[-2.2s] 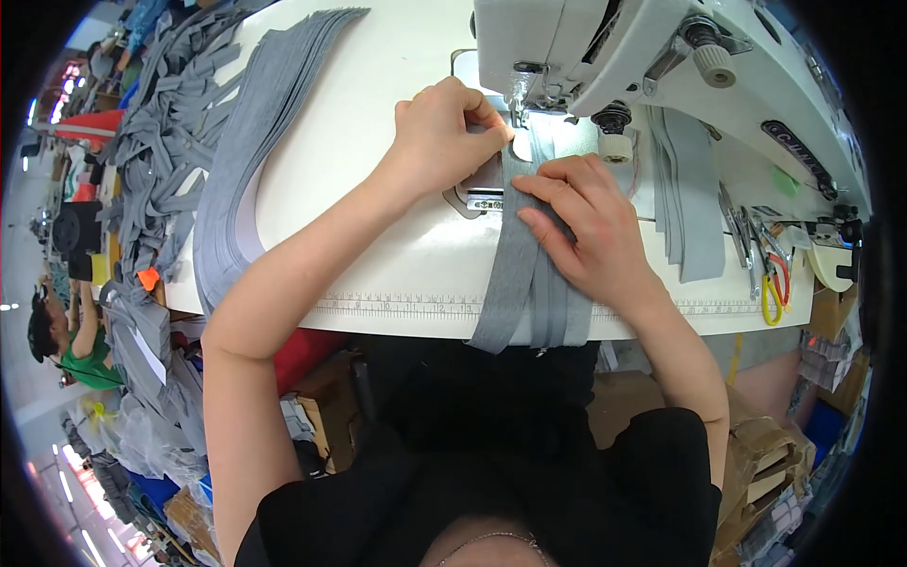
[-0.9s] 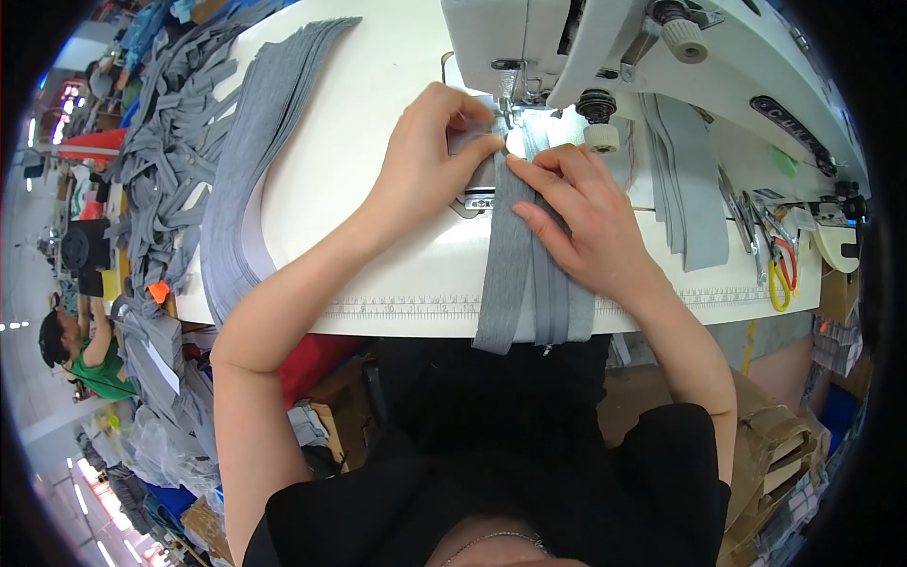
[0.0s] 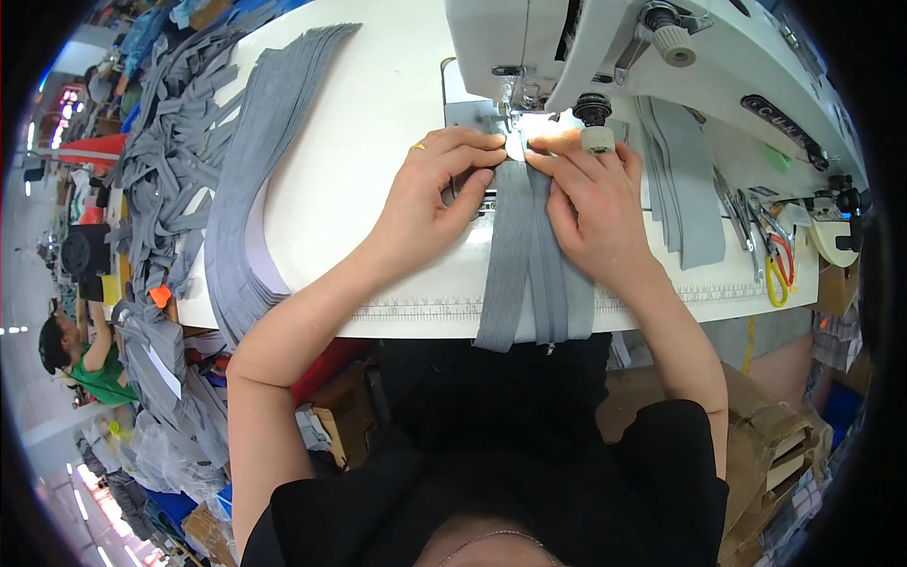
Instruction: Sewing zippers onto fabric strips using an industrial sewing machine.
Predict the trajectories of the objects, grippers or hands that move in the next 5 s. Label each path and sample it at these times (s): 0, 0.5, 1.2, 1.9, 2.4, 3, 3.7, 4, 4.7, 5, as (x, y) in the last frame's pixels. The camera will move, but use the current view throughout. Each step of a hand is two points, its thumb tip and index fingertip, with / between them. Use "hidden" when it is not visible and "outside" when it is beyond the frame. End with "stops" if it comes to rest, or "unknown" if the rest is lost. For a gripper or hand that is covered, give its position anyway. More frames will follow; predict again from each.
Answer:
grey zipper with light grey fabric backing: (553, 269) (552, 261) (540, 274) (548, 269) (552, 283) (550, 294) (548, 357) stops
dark grey fabric strip: (509, 252) (510, 233) (483, 257) (503, 258) (509, 273) (506, 285) (503, 346) stops
left hand: (485, 177)/(500, 160) (518, 272)/(479, 267) (443, 279)/(474, 261) (520, 342)/(531, 326) (520, 340)/(529, 327) (504, 341)/(515, 335) (534, 419)/(534, 412) (531, 429)/(534, 415) (527, 421)/(533, 415) (529, 420)/(532, 417)
right hand: (561, 186)/(538, 158) (553, 344)/(574, 341) (518, 351)/(525, 361) (525, 367)/(535, 350) (533, 382)/(538, 359) (530, 396)/(530, 380) (528, 445)/(531, 451) (524, 450)/(542, 452) (532, 456)/(525, 447) (531, 457)/(524, 448)

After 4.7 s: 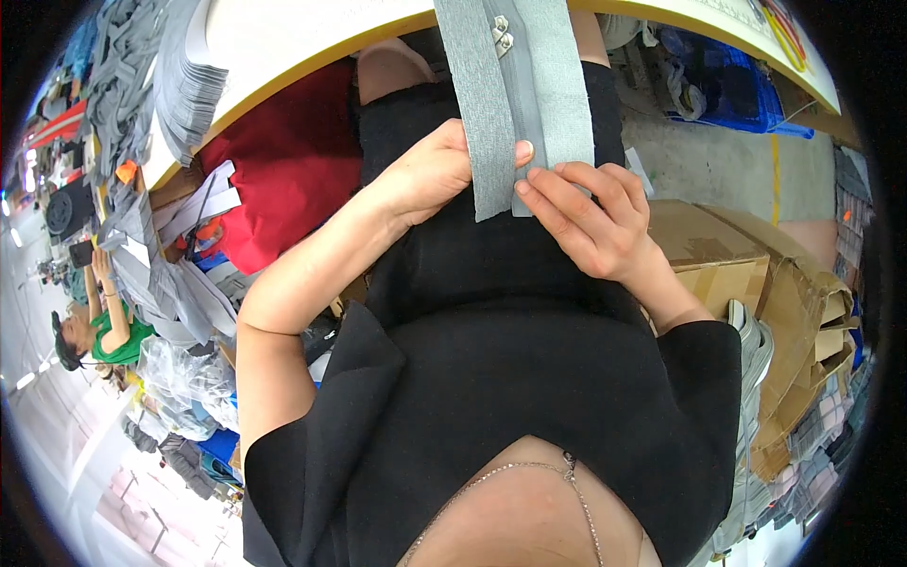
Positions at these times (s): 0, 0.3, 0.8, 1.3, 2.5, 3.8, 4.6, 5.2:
grey zipper with light grey fabric backing: (531, 57) (532, 55) (523, 37) (517, 14) (500, 1) outside outside outside
dark grey fabric strip: (475, 68) (474, 67) (464, 49) outside outside outside outside outside
left hand: (524, 144)/(534, 152) (527, 142)/(534, 154) (503, 106)/(499, 113) (425, 33)/(435, 35) outside outside stops
right hand: (545, 208)/(531, 185) (544, 209)/(529, 188) (542, 215)/(530, 197) (538, 228)/(537, 208) (524, 215)/(504, 200) (514, 212)/(493, 193) (493, 150)/(475, 127) (482, 91)/(462, 60)

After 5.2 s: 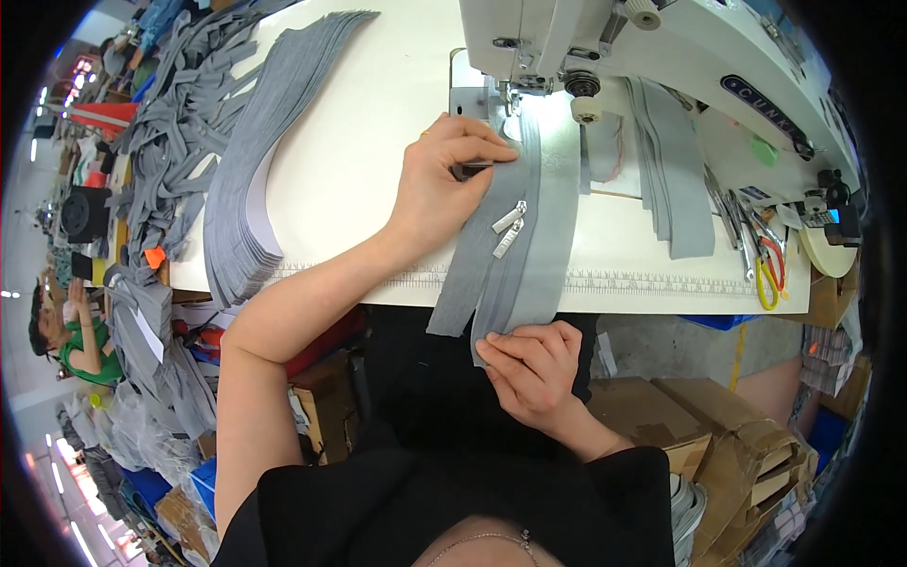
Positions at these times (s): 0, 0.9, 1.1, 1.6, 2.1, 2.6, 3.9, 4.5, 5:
grey zipper with light grey fabric backing: (539, 213) (542, 195) (542, 198) (544, 199) (551, 199) (547, 207) (546, 212) (546, 202) (549, 191)
dark grey fabric strip: (479, 234) (508, 215) (485, 216) (503, 233) (507, 236) (482, 182) (460, 193) (501, 213) (506, 202)
left hand: (489, 172)/(514, 156) (497, 188)/(516, 171) (487, 196)/(504, 176) (517, 236)/(527, 206) (509, 227)/(523, 221) (506, 180)/(509, 171) (500, 195)/(506, 185) (476, 215)/(514, 173) (483, 164)/(496, 157)
right hand: (492, 361)/(485, 343) (493, 332)/(487, 310) (499, 327)/(509, 303) (554, 200)/(564, 192) (540, 105)/(558, 99) (531, 333)/(532, 301) (534, 320)/(524, 310) (530, 327)/(523, 316) (526, 327)/(519, 316)

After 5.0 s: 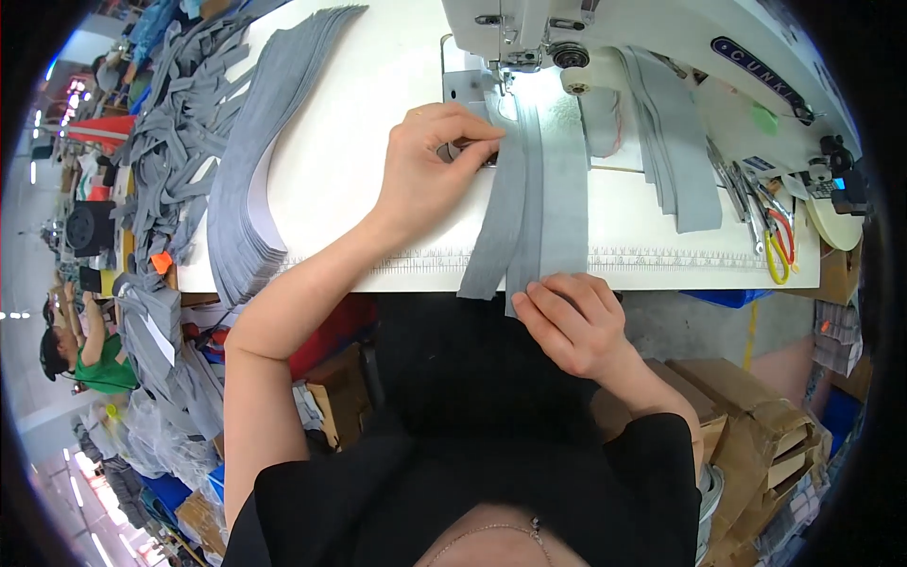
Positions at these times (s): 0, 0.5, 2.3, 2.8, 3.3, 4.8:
grey zipper with light grey fabric backing: (550, 170) (546, 166) (544, 137) (543, 125) (541, 116) (529, 102)
dark grey fabric strip: (507, 184) (508, 189) (518, 153) (513, 140) (512, 127) hidden
left hand: (482, 147)/(494, 139) (483, 146)/(500, 129) (494, 156)/(518, 132) (490, 157)/(515, 133) (499, 153)/(507, 133) (482, 82)/(494, 62)
right hand: (534, 309)/(526, 298) (534, 315)/(523, 301) (522, 220)/(521, 201) (525, 197)/(530, 181) (544, 187)/(537, 174) (552, 154)/(548, 140)

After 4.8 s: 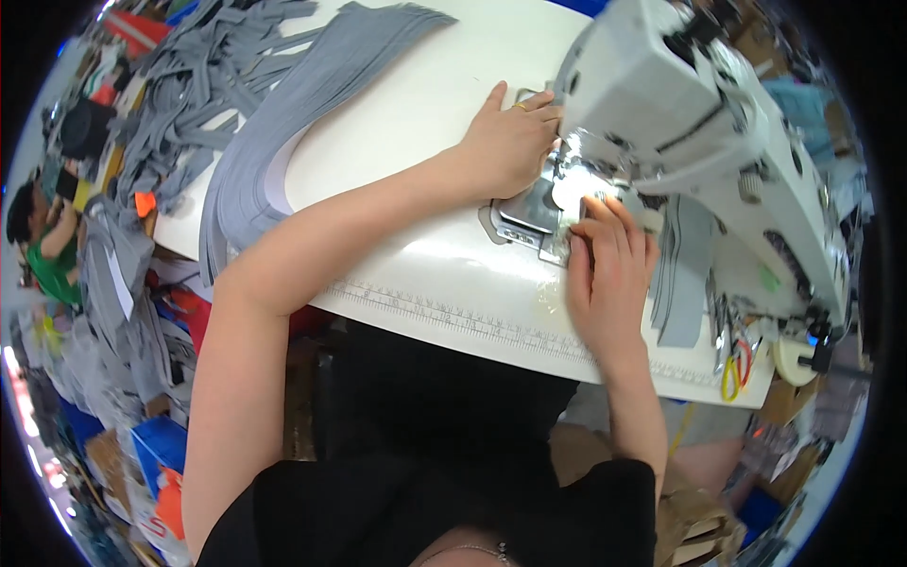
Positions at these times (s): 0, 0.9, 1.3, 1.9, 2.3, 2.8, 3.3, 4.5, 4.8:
grey zipper with light grey fabric backing: (574, 184) (524, 94) (552, 65) (535, 68) (557, 47) hidden hidden hidden hidden
dark grey fabric strip: hidden (490, 104) (538, 77) (514, 70) (535, 37) hidden hidden hidden hidden
light grey fabric strip: (689, 276) (692, 253) (688, 265) (705, 301) (699, 322) (629, 324) (505, 355) (509, 323) (452, 320)
grey zipper: hidden hidden hidden hidden hidden hidden hidden (298, 55) (388, 169)
left hand: (535, 145)/(553, 129) (483, 85)/(513, 67) (547, 69)/(537, 29) (512, 132)/(512, 90) (556, 107)/(558, 76) (485, 270)/(499, 280) (587, 290)/(593, 274) (286, 74)/(284, 72) (454, 246)/(460, 235)
right hand: (579, 244)/(581, 231) (689, 282)/(694, 282) (689, 284)/(694, 284) (729, 312)/(733, 314) (715, 333)/(723, 339) (615, 376)/(628, 365) (484, 467)/(480, 451) (539, 295)/(549, 285) (481, 281)/(490, 271)

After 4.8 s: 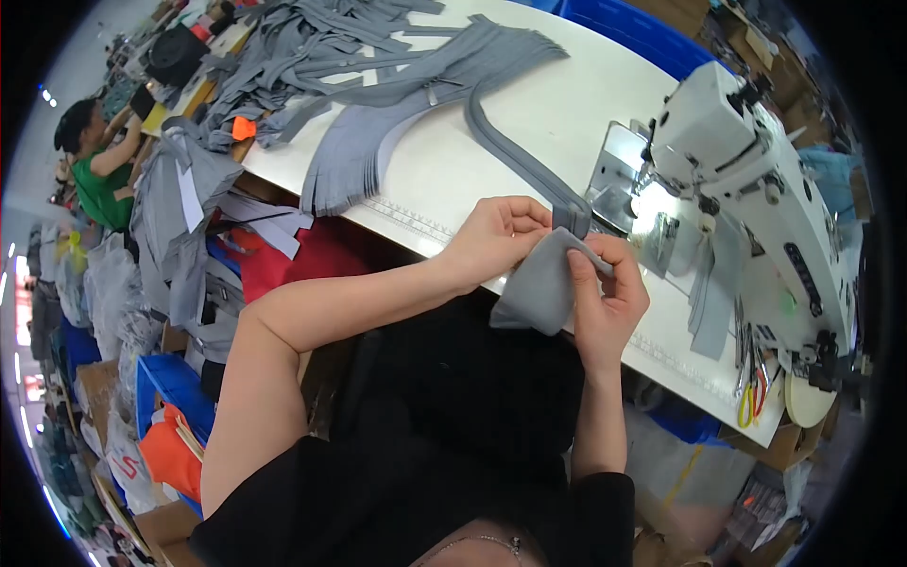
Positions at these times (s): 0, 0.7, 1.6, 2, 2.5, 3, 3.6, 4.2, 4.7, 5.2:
light grey fabric strip: (539, 291) (505, 362) (626, 355) (639, 344) (647, 338) (645, 332) (638, 330) (623, 319) stops
grey zipper: (510, 153) (533, 270) (593, 342) (598, 340) (604, 329) (608, 323) (608, 319) (598, 307) (608, 300) (606, 303)
left hand: (550, 229)/(554, 223) (529, 137)/(552, 155) (600, 337)/(600, 321) (620, 327)/(621, 309) (639, 296)/(640, 285) (649, 292)/(647, 280) (641, 279)/(640, 269) (617, 262)/(609, 204) (618, 265)/(613, 208) (621, 270)/(618, 217)
right hand: (569, 261)/(578, 253) (525, 406)/(529, 399) (642, 341)/(648, 337) (663, 325)/(670, 311) (665, 300)/(671, 294) (670, 288)/(677, 285) (668, 276)/(674, 267) (638, 241)/(648, 247) (642, 203)/(655, 206) (633, 205)/(668, 205)

